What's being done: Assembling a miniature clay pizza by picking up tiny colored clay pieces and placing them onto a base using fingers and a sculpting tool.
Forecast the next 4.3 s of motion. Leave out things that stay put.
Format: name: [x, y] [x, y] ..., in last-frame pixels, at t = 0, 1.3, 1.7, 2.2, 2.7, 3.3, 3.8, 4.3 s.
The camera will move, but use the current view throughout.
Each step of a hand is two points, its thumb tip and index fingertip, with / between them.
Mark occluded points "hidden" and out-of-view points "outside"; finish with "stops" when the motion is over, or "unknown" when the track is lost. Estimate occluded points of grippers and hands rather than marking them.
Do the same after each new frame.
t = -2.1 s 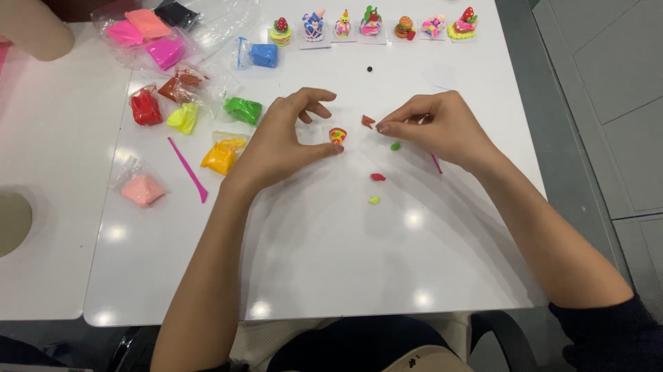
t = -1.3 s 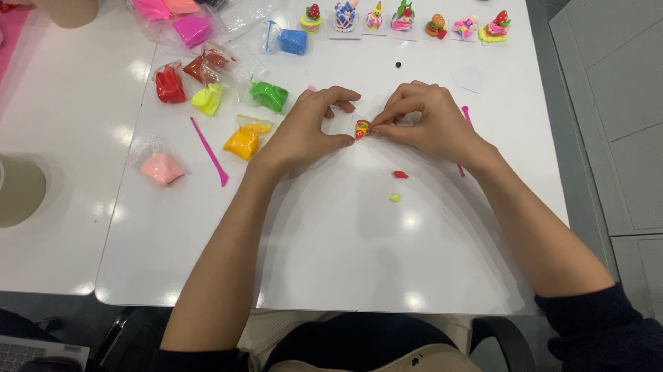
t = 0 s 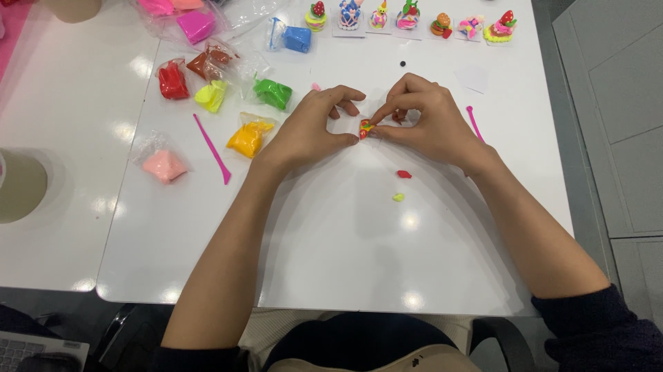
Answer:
miniature clay pizza slice: [366, 128] [366, 128] [366, 128] [366, 128] [372, 124] [372, 125] [372, 125] [379, 125]
left hand: [350, 143]/[362, 102] [358, 146]/[361, 99] [359, 147]/[362, 100] [364, 146]/[363, 96] [361, 144]/[363, 96] [362, 148]/[365, 99] [363, 146]/[361, 94] [352, 137]/[369, 91]
right hand: [371, 135]/[372, 123] [391, 143]/[387, 141] [392, 145]/[387, 144] [403, 151]/[413, 132] [398, 155]/[406, 138] [395, 153]/[399, 138] [437, 127]/[451, 114] [456, 140]/[447, 131]

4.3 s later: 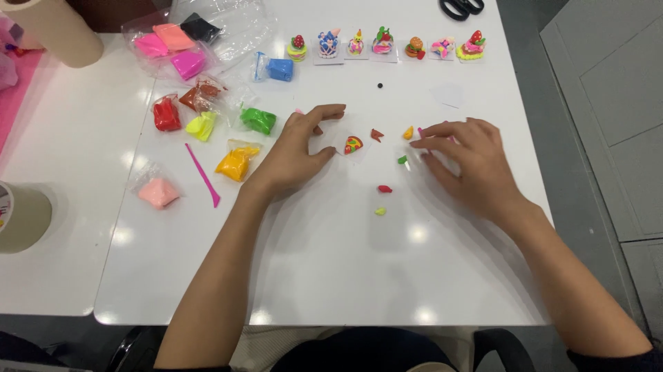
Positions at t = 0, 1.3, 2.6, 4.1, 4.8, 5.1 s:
small lime-yellow clay piece: [380, 211] [380, 211] [376, 211] hidden [422, 179] [428, 174]
left hand: [329, 156]/[342, 113] [313, 117]/[313, 84] [331, 125]/[334, 82] [321, 138]/[345, 95] [414, 171]/[409, 158] [423, 181]/[417, 165]
right hand: [427, 154]/[418, 146] [414, 146]/[420, 139] [381, 213]/[383, 207] [427, 156]/[425, 149] [422, 187]/[419, 163] [423, 182]/[425, 165]

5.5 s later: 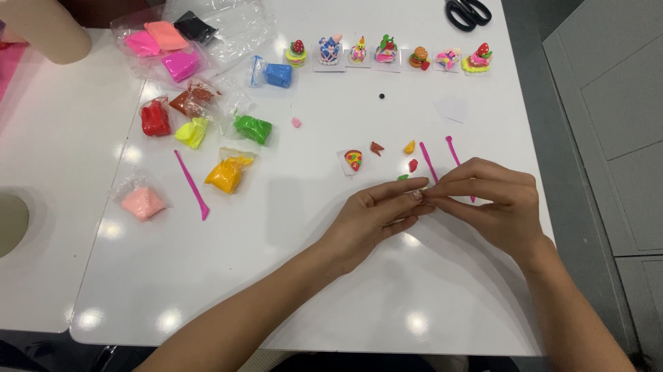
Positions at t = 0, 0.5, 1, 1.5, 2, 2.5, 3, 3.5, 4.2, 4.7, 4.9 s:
left hand: [421, 197]/[426, 183] [416, 187]/[419, 178] [417, 186]/[421, 180] [422, 192]/[421, 184] [446, 242]/[445, 235] [434, 226]/[439, 217] [435, 229]/[442, 222] [410, 184]/[418, 185] [403, 180]/[403, 165] [355, 154]/[367, 137] [406, 158]/[410, 137]
right hand: [429, 199]/[429, 191] [431, 195]/[434, 183] [424, 191]/[426, 183] [426, 192]/[430, 185] [421, 173]/[416, 169] [412, 182]/[411, 173] [415, 175]/[415, 170] [429, 184]/[421, 178] [426, 190]/[427, 185] [432, 184]/[432, 175] [428, 187]/[429, 177]

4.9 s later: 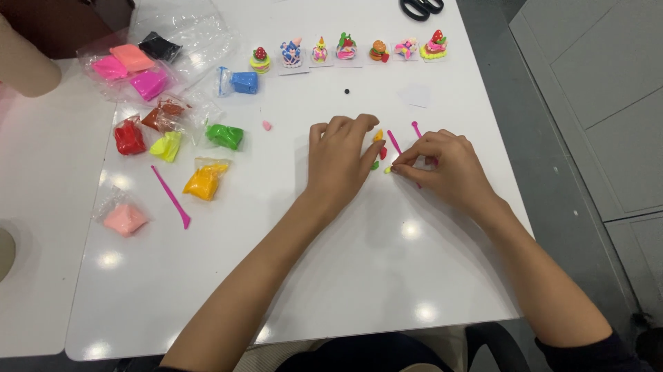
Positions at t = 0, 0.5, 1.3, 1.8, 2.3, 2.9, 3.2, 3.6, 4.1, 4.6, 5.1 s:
small red clay piece: [383, 152] [383, 152] [383, 152] [382, 153] [389, 148] [385, 148] [380, 145] [374, 142] stops
small yellow-orange clay piece: [378, 135] [402, 144] [369, 188] [371, 181] stops
tiny blended orange clay bit: hidden hidden [415, 135] hidden hidden [406, 140] [429, 127] [426, 127] [403, 146] [391, 148] [382, 157]
left hand: [375, 145]/[376, 125] [398, 147]/[397, 123] [370, 201]/[379, 180] [349, 158]/[358, 140] [382, 148]/[378, 132] [383, 152]/[379, 138] [385, 144]/[381, 140] [374, 147]/[376, 132] [392, 151]/[388, 124] [383, 154]/[374, 124] [377, 152]/[381, 138]
right hand: [398, 170]/[398, 160] [408, 145]/[404, 135] [419, 139]/[417, 131] [393, 157]/[388, 154] [396, 150]/[392, 143] [404, 140]/[404, 135] [437, 114]/[426, 123] [434, 128]/[424, 123] [408, 146]/[427, 114] [396, 148]/[407, 123] [391, 163]/[401, 128]

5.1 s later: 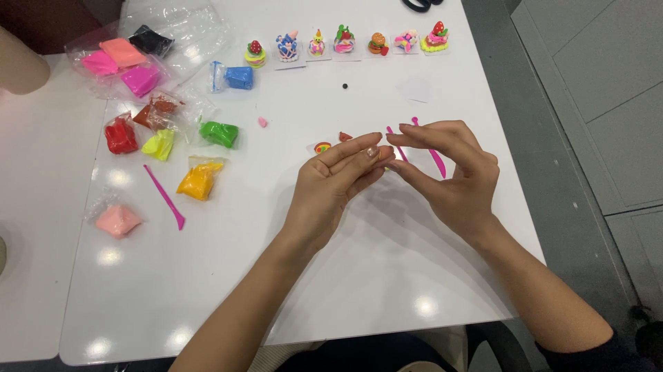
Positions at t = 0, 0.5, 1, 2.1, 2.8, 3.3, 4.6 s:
tiny blended orange clay bit: [379, 156] [387, 154] hidden [393, 155] [391, 156] [394, 159] [379, 158]
left hand: [375, 151]/[379, 136] [373, 149]/[379, 124] [363, 144]/[365, 121] [387, 159]/[378, 125] [373, 151]/[355, 104] [371, 151]/[365, 113] [372, 155]/[361, 129]
right hand: [389, 162]/[399, 126] [393, 152]/[392, 149] [387, 152]/[383, 145] [389, 160]/[394, 145] [390, 158]/[396, 148] [393, 156]/[406, 145] [390, 161]/[418, 135]

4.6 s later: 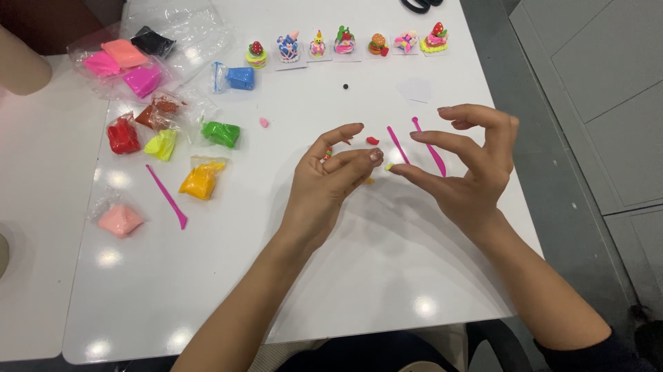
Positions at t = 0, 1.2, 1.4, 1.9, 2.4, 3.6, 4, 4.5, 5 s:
tiny blended orange clay bit: [379, 158] [392, 159] [394, 148] [376, 143] hidden [354, 173] [352, 173] stops
left hand: [372, 155]/[361, 129] [379, 153]/[368, 116] [370, 144]/[367, 117] [329, 131]/[377, 119] [305, 106]/[384, 99] [295, 110]/[360, 81] [307, 110]/[379, 89] [307, 106]/[376, 82] [296, 102]/[369, 76]
right hand: [390, 161]/[418, 135] [392, 153]/[400, 155] [401, 141]/[399, 143] [377, 183]/[373, 154] [355, 166]/[353, 163] [366, 220]/[369, 169] [353, 190]/[346, 166] [345, 239]/[345, 168] [347, 252]/[342, 175]

